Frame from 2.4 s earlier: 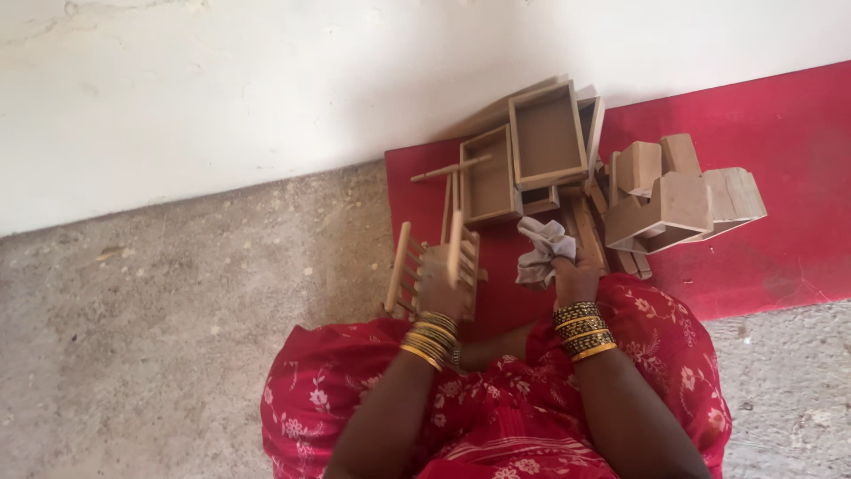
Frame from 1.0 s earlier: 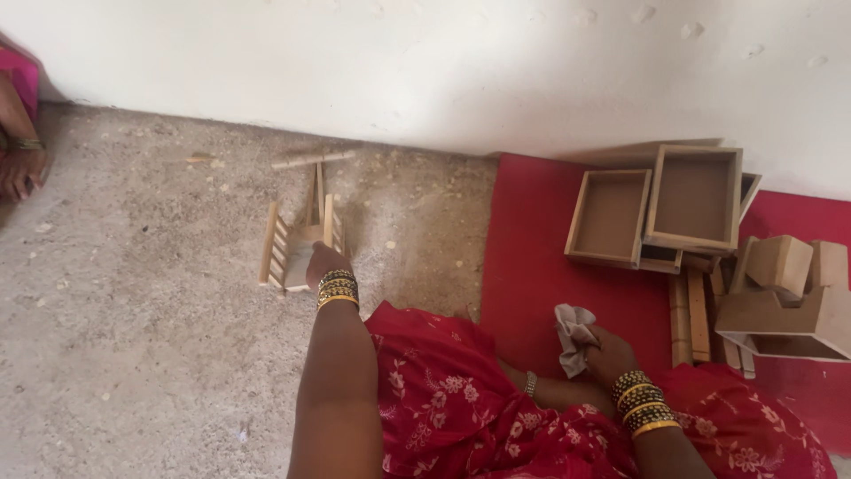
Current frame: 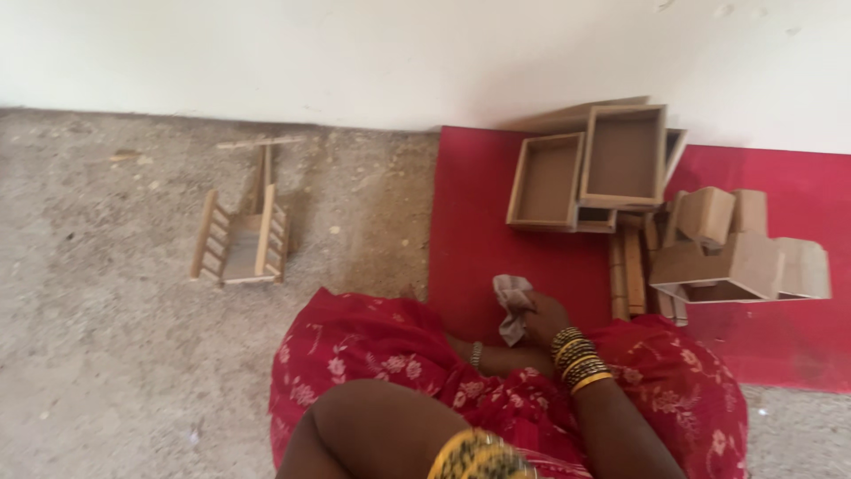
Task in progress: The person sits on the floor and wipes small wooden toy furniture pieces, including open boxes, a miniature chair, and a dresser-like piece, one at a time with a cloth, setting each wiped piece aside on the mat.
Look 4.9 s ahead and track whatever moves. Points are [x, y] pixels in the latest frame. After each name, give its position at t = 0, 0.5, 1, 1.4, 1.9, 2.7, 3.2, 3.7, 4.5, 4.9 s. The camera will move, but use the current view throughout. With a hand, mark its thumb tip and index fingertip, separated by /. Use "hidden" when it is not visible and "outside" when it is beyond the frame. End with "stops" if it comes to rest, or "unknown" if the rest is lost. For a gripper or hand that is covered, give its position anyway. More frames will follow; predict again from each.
pale wiping cloth: [512, 306] [503, 309] [494, 312] [485, 311] [458, 282] [477, 301] [509, 277] [526, 285] [480, 246] [466, 257]
shallow wooden tray: [624, 156] [624, 156] [624, 156] [624, 156] [616, 160] [457, 226] [469, 284] [469, 283] [478, 287] [488, 286]
right hand: [522, 309]/[513, 295] [510, 310]/[502, 301] [503, 316]/[494, 308] [493, 315]/[486, 308] [482, 306]/[472, 302] [489, 303]/[479, 292] [512, 287]/[510, 276] [507, 277]/[509, 267] [474, 263]/[475, 263] [464, 284]/[464, 255]

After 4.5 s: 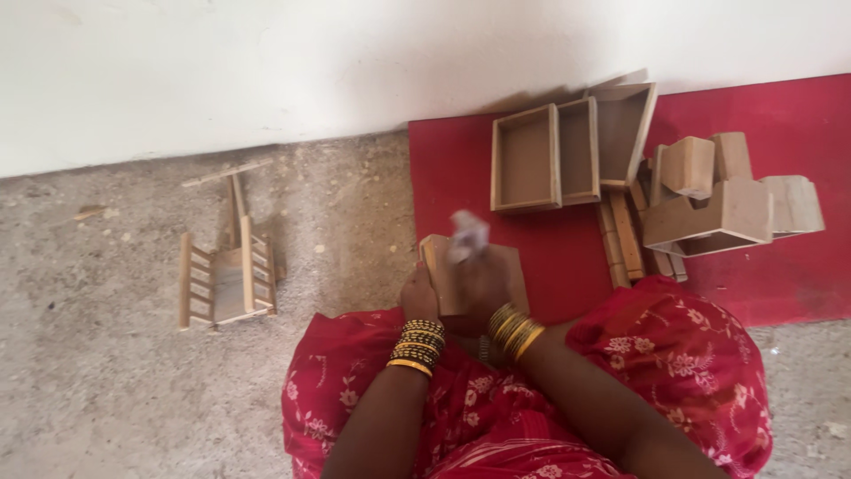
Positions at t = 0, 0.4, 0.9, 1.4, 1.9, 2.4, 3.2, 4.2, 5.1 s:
pale wiping cloth: [467, 237] [453, 253] [466, 249] [521, 239] [496, 265] [476, 249] [562, 239] [513, 284] [525, 282]
shallow wooden tray: [472, 277] [482, 275] [482, 271] [457, 269] [463, 270] [481, 284] [505, 299] [506, 303] [469, 267]
left hand: [419, 264]/[434, 271] [427, 262]/[445, 267] [418, 264]/[437, 263] [403, 275]/[421, 262] [429, 268]/[430, 257] [451, 275]/[472, 284] [467, 281]/[468, 267] [496, 295]/[480, 263] [455, 271]/[429, 242]
right hand: [463, 255]/[464, 255] [456, 281]/[451, 251] [469, 283]/[461, 263] [506, 258]/[510, 243] [495, 263]/[501, 244] [481, 243]/[476, 233] [580, 223]/[577, 219] [512, 321]/[508, 287] [536, 300]/[537, 293]

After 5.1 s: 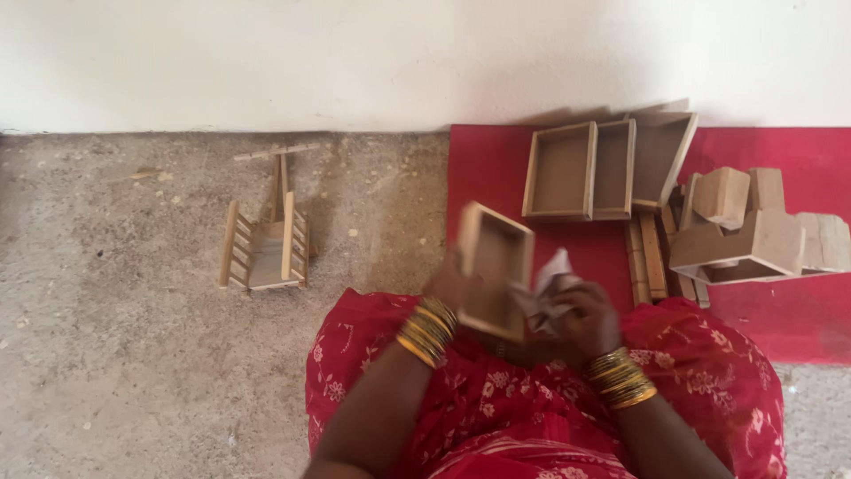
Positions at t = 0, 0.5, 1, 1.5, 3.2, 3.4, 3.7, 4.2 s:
pale wiping cloth: [547, 293] [560, 297] [558, 301] [544, 289] [491, 277] [528, 247] [526, 274] [580, 247]
shallow wooden tray: [493, 271] [359, 219] [341, 222] [357, 220] [343, 226] stops
shallow wooden tray: [560, 172] [560, 172] [560, 172] [560, 172] [497, 267] [520, 290] [514, 265] [544, 288]
left hand: [479, 275]/[456, 243] [344, 226]/[331, 218] [318, 234]/[310, 236] [381, 208]/[376, 204] [419, 255]/[452, 265] [449, 254]/[484, 266] [453, 251]/[478, 254] [510, 286]/[511, 313]
right hand: [555, 312]/[557, 305] [572, 306]/[563, 296] [570, 307]/[565, 300] [546, 290]/[546, 279] [492, 298]/[493, 291] [517, 277]/[525, 266] [522, 298]/[517, 278] [588, 249]/[581, 252]

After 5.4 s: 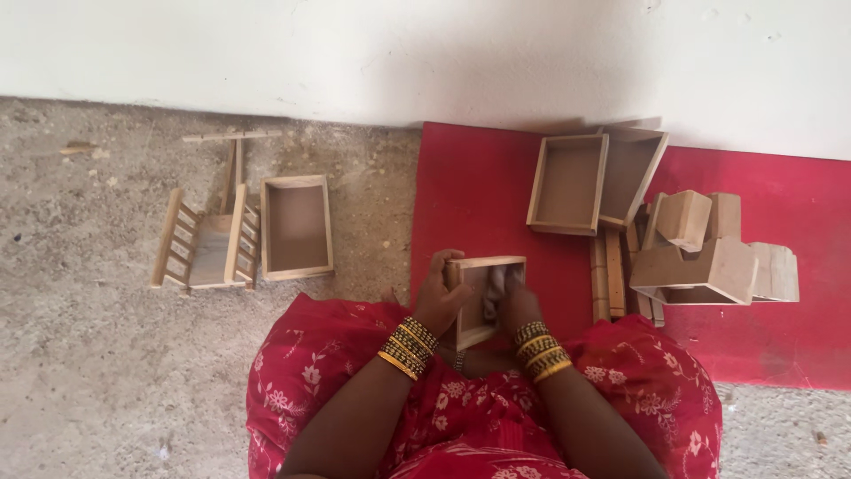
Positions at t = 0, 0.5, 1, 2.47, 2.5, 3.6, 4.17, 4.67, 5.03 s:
pale wiping cloth: [496, 289] [495, 289] [524, 273] [560, 243] [559, 244] [465, 253] [504, 213] [535, 221] [543, 212]
shallow wooden tray: [487, 298] [492, 299] [414, 223] [303, 210] stops
shallow wooden tray: [568, 184] [568, 184] [568, 184] [568, 184] [568, 184] [492, 250] [477, 269] [488, 266] [484, 260]
left hand: [468, 286]/[459, 255] [479, 283]/[464, 255] [378, 220]/[353, 212] [405, 200]/[403, 190] [409, 200]/[406, 189] [440, 233]/[468, 263] [456, 240]/[465, 268] [456, 240]/[449, 268] [434, 235]/[426, 261]
right hand: [492, 296]/[498, 283] [503, 297]/[506, 275] [531, 272]/[534, 267] [585, 217]/[616, 229] [586, 217]/[617, 229] [461, 281]/[470, 251] [506, 232]/[501, 223] [544, 231]/[533, 231] [555, 218]/[548, 217]

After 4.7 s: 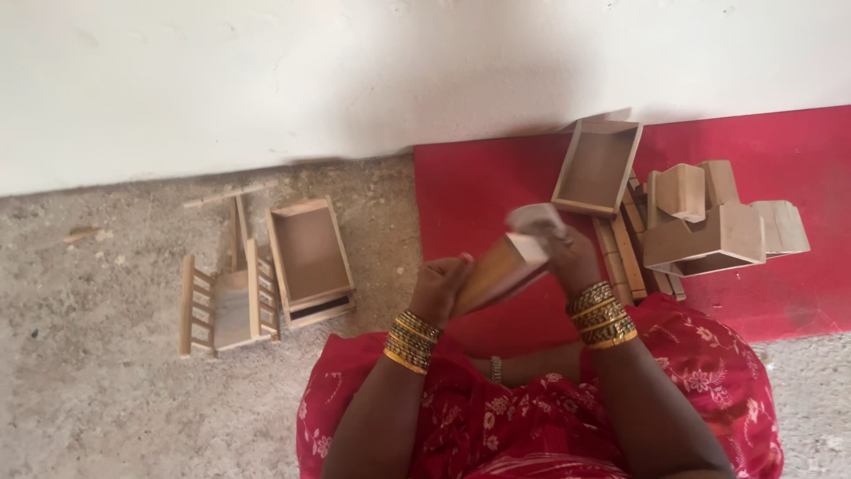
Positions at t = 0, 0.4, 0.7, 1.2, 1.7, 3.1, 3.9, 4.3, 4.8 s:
pale wiping cloth: [536, 221] [542, 211] [570, 232] [501, 284] [522, 252] [489, 285] [502, 264] [516, 283] [525, 267]
shallow wooden tray: [499, 273] [494, 268] [508, 258] [484, 239] [457, 241] [487, 289] [497, 298] [492, 296] [353, 227]
left hand: [464, 254]/[462, 282] [442, 253]/[439, 280] [437, 246]/[454, 259] [432, 247]/[453, 241] [411, 244]/[431, 237] [464, 268]/[455, 238] [479, 265]/[468, 249] [479, 267]/[467, 248] [321, 244]/[308, 244]
right hand: [547, 229]/[535, 231] [555, 214]/[548, 215] [574, 233]/[558, 229] [481, 294]/[476, 294] [511, 268]/[508, 272] [483, 303]/[480, 291] [474, 290]/[477, 281] [498, 301]/[501, 293] [531, 283]/[531, 284]

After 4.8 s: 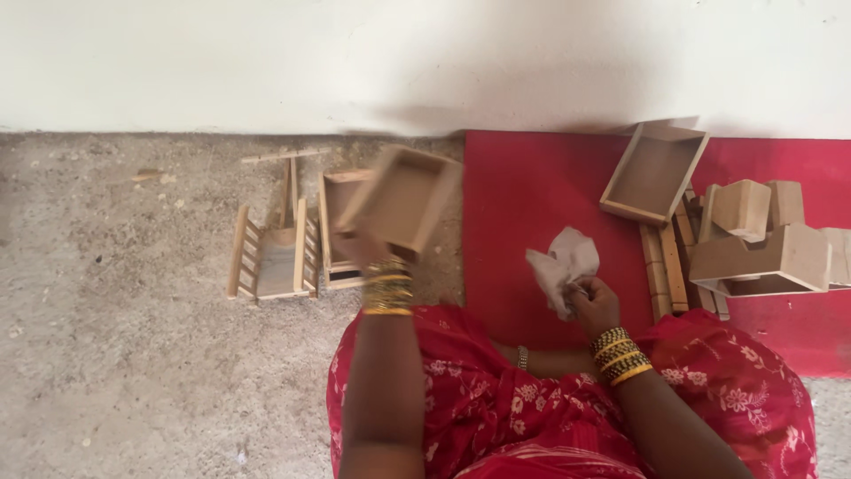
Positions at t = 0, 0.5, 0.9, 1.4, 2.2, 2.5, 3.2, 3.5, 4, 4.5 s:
pale wiping cloth: [562, 266] [555, 276] [542, 276] [542, 272] [542, 270] [585, 232] [603, 246] [585, 290] [614, 233] [589, 242]
shallow wooden tray: [402, 201] [343, 214] [343, 212] stops
shallow wooden tray: [654, 172] [654, 172] [654, 172] [654, 172] [654, 172] [654, 172] [640, 204] [556, 254] [560, 252] [546, 259]
left hand: [365, 216]/[352, 214] [339, 251]/[331, 267] [338, 232]/[302, 235] [391, 232]/[382, 197] [415, 229]/[394, 208] [452, 246]/[434, 223] [503, 271]/[490, 228] [532, 294]/[540, 225] [553, 288]/[537, 248] [551, 277]/[548, 237]
right hand: [567, 283]/[566, 284] [555, 282]/[571, 274] [507, 333]/[516, 280] [514, 333]/[518, 283] [525, 302]/[516, 273] [594, 232]/[584, 226] [609, 244]/[612, 232] [594, 286]/[582, 269] [623, 237]/[626, 224] [574, 251]/[571, 229]

